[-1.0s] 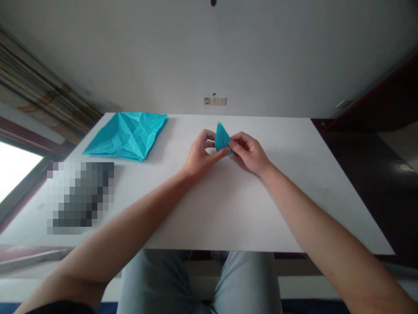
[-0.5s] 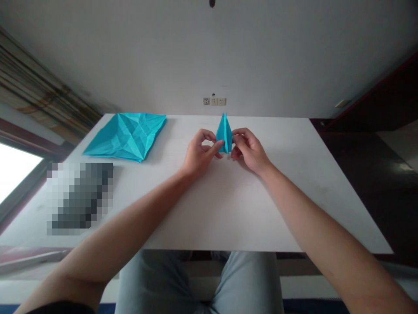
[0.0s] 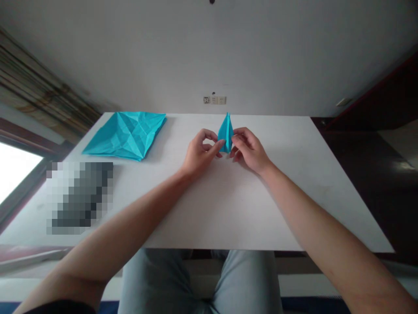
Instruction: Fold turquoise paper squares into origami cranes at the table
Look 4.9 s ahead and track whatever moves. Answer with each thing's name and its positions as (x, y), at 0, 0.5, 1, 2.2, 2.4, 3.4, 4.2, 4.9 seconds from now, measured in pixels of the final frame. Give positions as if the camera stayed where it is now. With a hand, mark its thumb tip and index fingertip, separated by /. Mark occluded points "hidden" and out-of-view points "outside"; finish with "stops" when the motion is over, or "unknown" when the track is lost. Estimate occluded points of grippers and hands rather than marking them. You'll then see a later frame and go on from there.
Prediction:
turquoise origami paper: (225, 136) (229, 138) (227, 146) (227, 143) (225, 143) (223, 145) (222, 142) (221, 138)
left hand: (227, 141)/(214, 141) (223, 134)/(217, 143) (228, 143)/(217, 140) (226, 139)/(220, 139) (225, 136)/(219, 137) (226, 139)/(219, 141) (230, 143)/(221, 139) (229, 142)/(222, 138)
right hand: (230, 136)/(232, 136) (225, 143)/(226, 145) (221, 151)/(228, 140) (228, 139)/(230, 131) (225, 142)/(228, 135) (230, 137)/(225, 150) (226, 145)/(227, 147) (224, 143)/(230, 140)

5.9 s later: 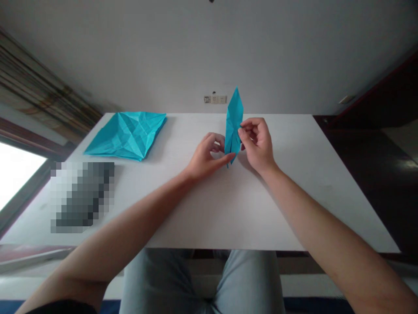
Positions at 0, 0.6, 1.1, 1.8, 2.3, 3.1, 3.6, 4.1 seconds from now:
turquoise origami paper: (234, 127) (243, 124) (230, 130) (224, 142) (224, 138) (228, 135) (230, 129) (228, 129)
left hand: (234, 156)/(224, 149) (231, 157)/(224, 147) (225, 139)/(217, 133) (222, 134)/(213, 140) (220, 132)/(207, 142) (222, 133)/(223, 134) (232, 147)/(225, 143) (226, 143)/(218, 134)
right hand: (237, 129)/(241, 127) (247, 122)/(249, 122) (232, 137)/(233, 133) (220, 152)/(229, 137) (228, 139)/(235, 127) (228, 138)/(225, 141) (229, 135)/(229, 141) (225, 140)/(227, 144)

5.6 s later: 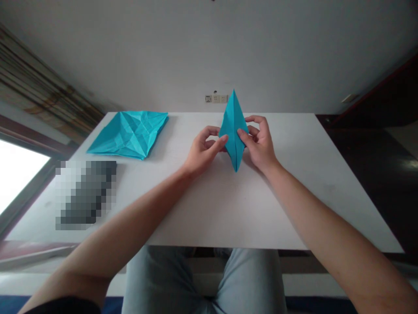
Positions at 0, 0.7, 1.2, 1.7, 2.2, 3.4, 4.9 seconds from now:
turquoise origami paper: (234, 132) (244, 118) (243, 119) (248, 114) (252, 114) (228, 142) (229, 147)
left hand: (230, 137)/(222, 138) (234, 140)/(219, 144) (230, 135)/(214, 140) (226, 130)/(212, 137) (228, 135)/(213, 140) (222, 132)/(223, 144) (225, 130)/(227, 144)
right hand: (237, 130)/(244, 123) (248, 123)/(253, 127) (245, 123)/(255, 129) (247, 123)/(257, 126) (256, 115)/(263, 124) (234, 132)/(234, 130) (230, 140)/(234, 114)

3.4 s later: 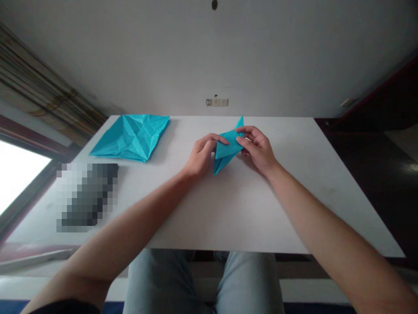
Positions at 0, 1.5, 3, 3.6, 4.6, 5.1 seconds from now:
left hand: (222, 136)/(223, 148) (226, 134)/(228, 147) (224, 139)/(224, 139) (229, 141)/(223, 139) (225, 142)/(220, 142) (220, 133)/(213, 143)
right hand: (235, 136)/(235, 133) (231, 144)/(235, 119) (240, 133)/(234, 135) (239, 133)/(234, 128) (235, 139)/(234, 130) (228, 150)/(230, 135)

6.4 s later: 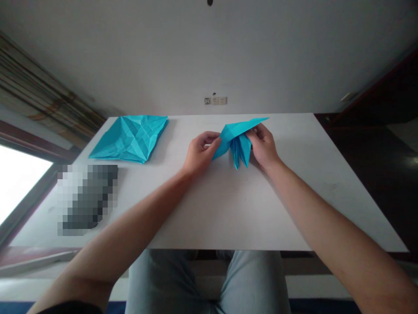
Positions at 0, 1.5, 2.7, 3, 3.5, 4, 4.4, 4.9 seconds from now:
turquoise origami paper: (236, 140) (219, 134) (224, 134) (230, 144) (232, 148) (217, 134) (218, 139) (220, 141)
left hand: (225, 138)/(222, 139) (204, 135)/(202, 134) (203, 127)/(202, 139) (208, 134)/(209, 124) (220, 144)/(217, 142) (198, 115)/(198, 131) (199, 118)/(199, 132) (201, 141)/(195, 124)
right hand: (242, 125)/(244, 132) (226, 156)/(233, 127) (248, 123)/(255, 124) (233, 141)/(248, 123) (238, 136)/(250, 121) (236, 137)/(239, 132) (239, 133)/(246, 137) (241, 137)/(246, 137)

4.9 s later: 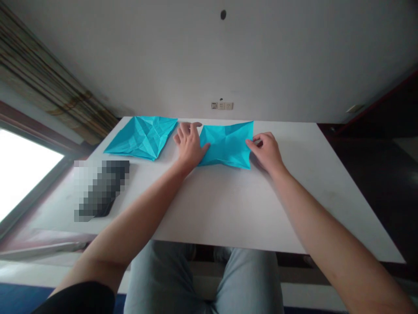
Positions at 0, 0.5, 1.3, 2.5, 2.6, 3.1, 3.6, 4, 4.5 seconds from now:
turquoise origami paper: (225, 145) (225, 153) (225, 154) (220, 155) (219, 155) (187, 138) (146, 130) (150, 139) (134, 138)
left hand: (208, 144)/(203, 128) (233, 164)/(224, 140) (224, 144)/(212, 129) (201, 149)/(187, 146) (200, 147)/(191, 149) (160, 123)/(163, 132) (123, 122)/(119, 129) (167, 134)/(155, 123) (183, 141)/(165, 121)
right hand: (245, 142)/(251, 143) (240, 150)/(238, 142) (230, 155)/(237, 140) (230, 154)/(236, 140) (230, 155)/(236, 140) (232, 154)/(236, 141) (235, 154)/(239, 142) (237, 154)/(240, 142) (239, 152)/(243, 140)

